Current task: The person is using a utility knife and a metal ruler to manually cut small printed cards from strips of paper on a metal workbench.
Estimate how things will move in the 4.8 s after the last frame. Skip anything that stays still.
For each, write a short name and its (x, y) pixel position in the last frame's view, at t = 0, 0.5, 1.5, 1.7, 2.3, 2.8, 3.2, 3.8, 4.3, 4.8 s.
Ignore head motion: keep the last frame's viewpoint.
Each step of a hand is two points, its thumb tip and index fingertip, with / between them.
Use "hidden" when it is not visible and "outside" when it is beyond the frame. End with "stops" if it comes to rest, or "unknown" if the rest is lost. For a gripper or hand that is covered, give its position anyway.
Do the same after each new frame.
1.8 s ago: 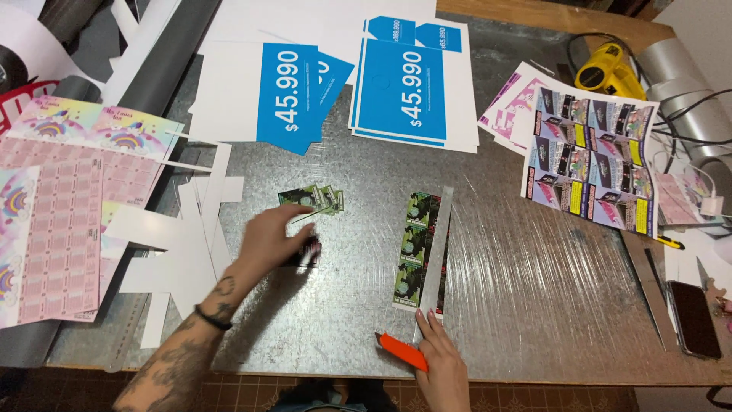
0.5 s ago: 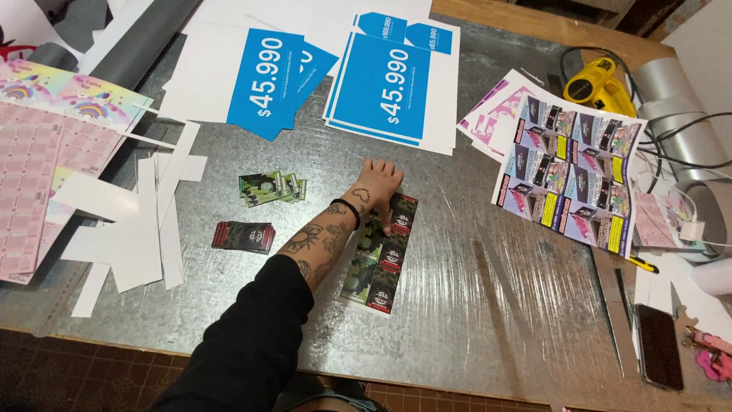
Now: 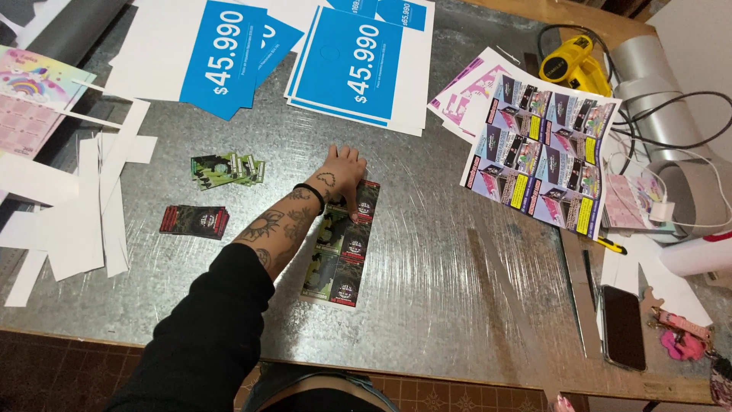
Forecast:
orange utility knife: hidden hidden (346, 347) (347, 343) (363, 348) (379, 341) (364, 338) (345, 359) (345, 353) (347, 352)
metal ruler: hidden (475, 280) (355, 234) (358, 229) (356, 226) (348, 222) (351, 227) stops
printed strip with green cards: (342, 243) (319, 215) (283, 247) stops
left hand: (349, 202)/(358, 172) (265, 201)/(259, 171) (359, 270)/(363, 219) (358, 269)/(359, 216) (357, 266)/(358, 216) (347, 252)/(345, 205) (357, 269)/(354, 217) stops

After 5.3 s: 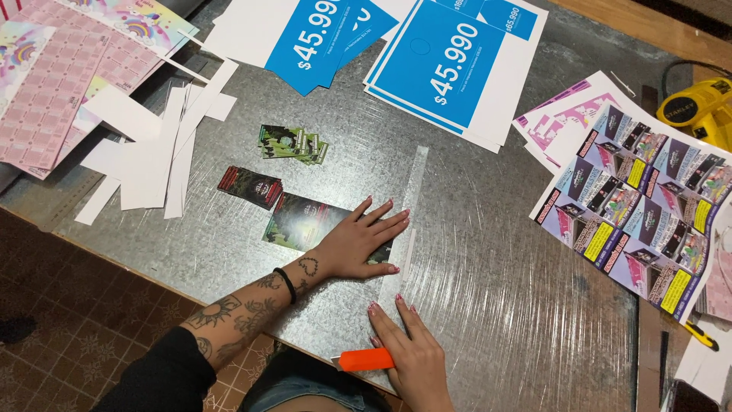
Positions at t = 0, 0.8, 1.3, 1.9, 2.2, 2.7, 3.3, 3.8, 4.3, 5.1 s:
orange utility knife: (365, 359) (365, 360) (365, 360) (366, 359) (446, 321) (423, 252) (417, 254) (413, 282) (432, 323) (419, 252)
left hand: (396, 272)/(410, 221) (395, 273)/(409, 222) (395, 274)/(409, 222) (398, 267)/(412, 216) (399, 269)/(415, 200) stops
right hand: (377, 338)/(370, 308) (373, 340)/(370, 308) (372, 340)/(369, 309) (375, 340)/(370, 308) (427, 316)/(437, 316) (424, 272)/(432, 248) (418, 271)/(424, 250) (410, 301)/(419, 278) (434, 342)/(445, 318) (421, 265)/(428, 241)

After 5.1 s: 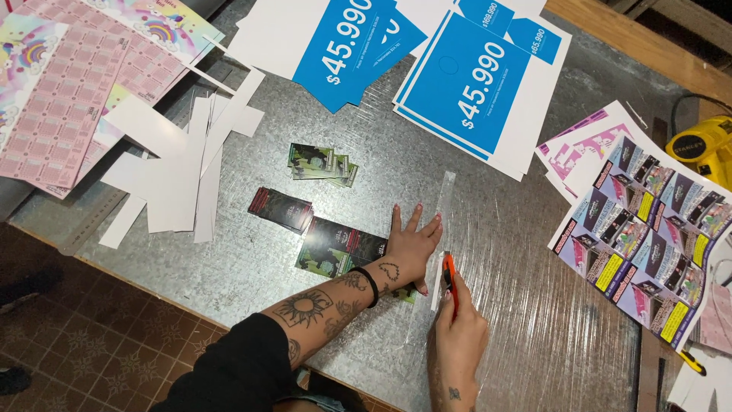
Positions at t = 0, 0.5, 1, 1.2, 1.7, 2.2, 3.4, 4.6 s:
orange utility knife: (450, 284) (446, 295) (448, 378) (521, 407) outside (408, 359) (409, 335) (363, 399)
metal ruler: (430, 257) (431, 258) (432, 259) (435, 255) (435, 255) (434, 253) (438, 255) (413, 255)
printed strip with green cards: (357, 256) (357, 256) (357, 256) (357, 256) (357, 256) (357, 256) (369, 253) (415, 270)
thin white paper sliver: (437, 283) (437, 283) (437, 283) (443, 260) (448, 390) (157, 148) (138, 178) (138, 178)
left hand: (423, 297)/(441, 226) (421, 300)/(440, 228) (426, 298)/(446, 229) (450, 331)/(455, 282) outside (187, 197)/(182, 153) (360, 270)/(349, 285) (420, 258)/(411, 228)
right hand: (452, 298)/(458, 273) (448, 311)/(454, 284) (451, 400)/(460, 368) (535, 403)/(504, 411) (530, 409)/outside (406, 360)/(412, 368) (418, 351)/(409, 357) (392, 355)/(394, 375)

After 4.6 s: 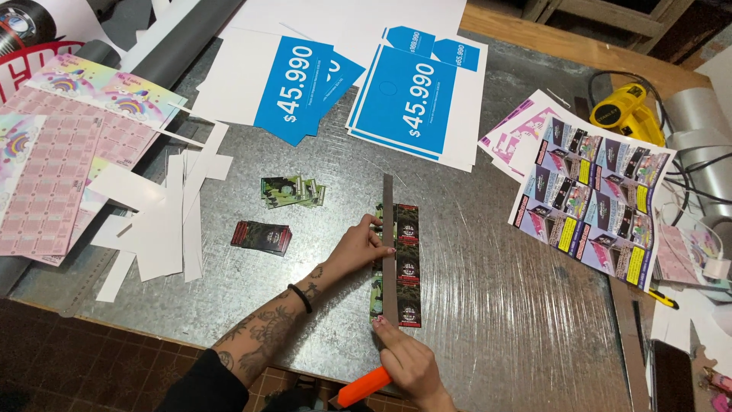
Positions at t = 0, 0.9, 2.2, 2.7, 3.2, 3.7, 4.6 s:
orange utility knife: (364, 387) outside outside outside outside outside outside
metal ruler: (389, 252) (390, 267) stops
left hand: (394, 252)/(382, 228) (391, 282)/(392, 231) (391, 291)/(397, 224) (390, 292)/(396, 225) (390, 290)/(396, 224) (390, 298)/(394, 225) (390, 301)/(394, 224)
right hand: (383, 341)/(389, 359) (380, 397)/(371, 353) (372, 404)/(371, 360) stops

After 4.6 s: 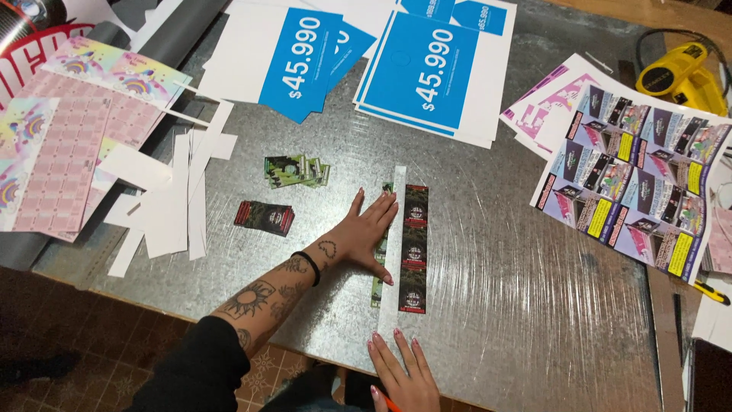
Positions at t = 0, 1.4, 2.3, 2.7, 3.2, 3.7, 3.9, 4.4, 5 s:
orange utility knife: (391, 404) (409, 199) (403, 240) (403, 314) (426, 356) (408, 193) (405, 200) (407, 212) (404, 304)
metal ruler: (392, 254) (374, 246) (377, 241) (381, 241) (382, 243) (374, 244) (372, 243) (372, 239) (381, 240)
right hand: (368, 384)/(368, 343) (407, 215)/(410, 196) (401, 257)/(405, 238) (404, 339)/(411, 311) (430, 376)/(437, 343) (409, 214)/(412, 193) (405, 218)/(409, 199) (404, 227)/(408, 211) (405, 329)/(412, 302)

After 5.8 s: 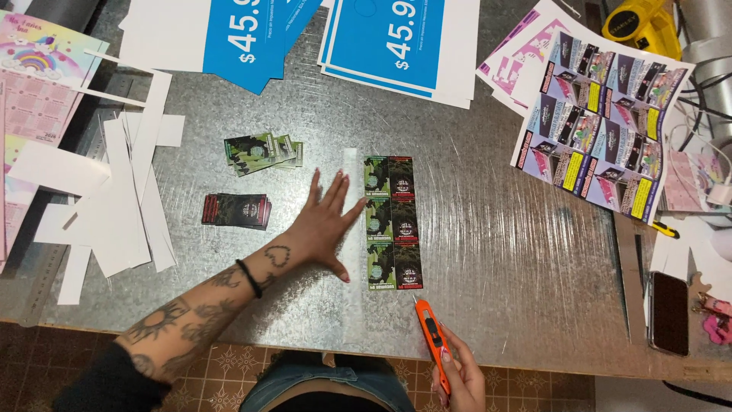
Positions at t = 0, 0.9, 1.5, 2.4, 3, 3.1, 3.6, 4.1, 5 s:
orange utility knife: (432, 341) (430, 331) (449, 321) (497, 340) (484, 297) (469, 291) (452, 286) (435, 262) (343, 336)
metal ruler: (350, 235) (326, 235) (326, 235) (326, 235) (304, 261) (304, 266) (289, 276) (339, 241) (339, 229)
printed strip with green cards: (389, 223) (378, 223) (378, 223) (385, 250) (383, 263) (383, 263) (379, 262) (376, 249) (376, 248)
black and red card strip: hidden (407, 218) (412, 158) stops
left hand: (352, 285)/(369, 198) (402, 314)/(416, 235) (374, 210)/(383, 182) (409, 275)/(377, 229) (299, 370)/(304, 308) (299, 353)/(302, 309) (273, 346)/(285, 337) (342, 312)/(353, 302) (342, 268)/(356, 221)
right hand: (445, 353)/(442, 327) (442, 345)/(441, 319) (445, 334)/(457, 309) (469, 348)/(489, 339) (469, 303)/(466, 281) (456, 298)/(459, 272) (442, 296)/(451, 268) (432, 275)/(436, 255) (330, 344)/(319, 307)

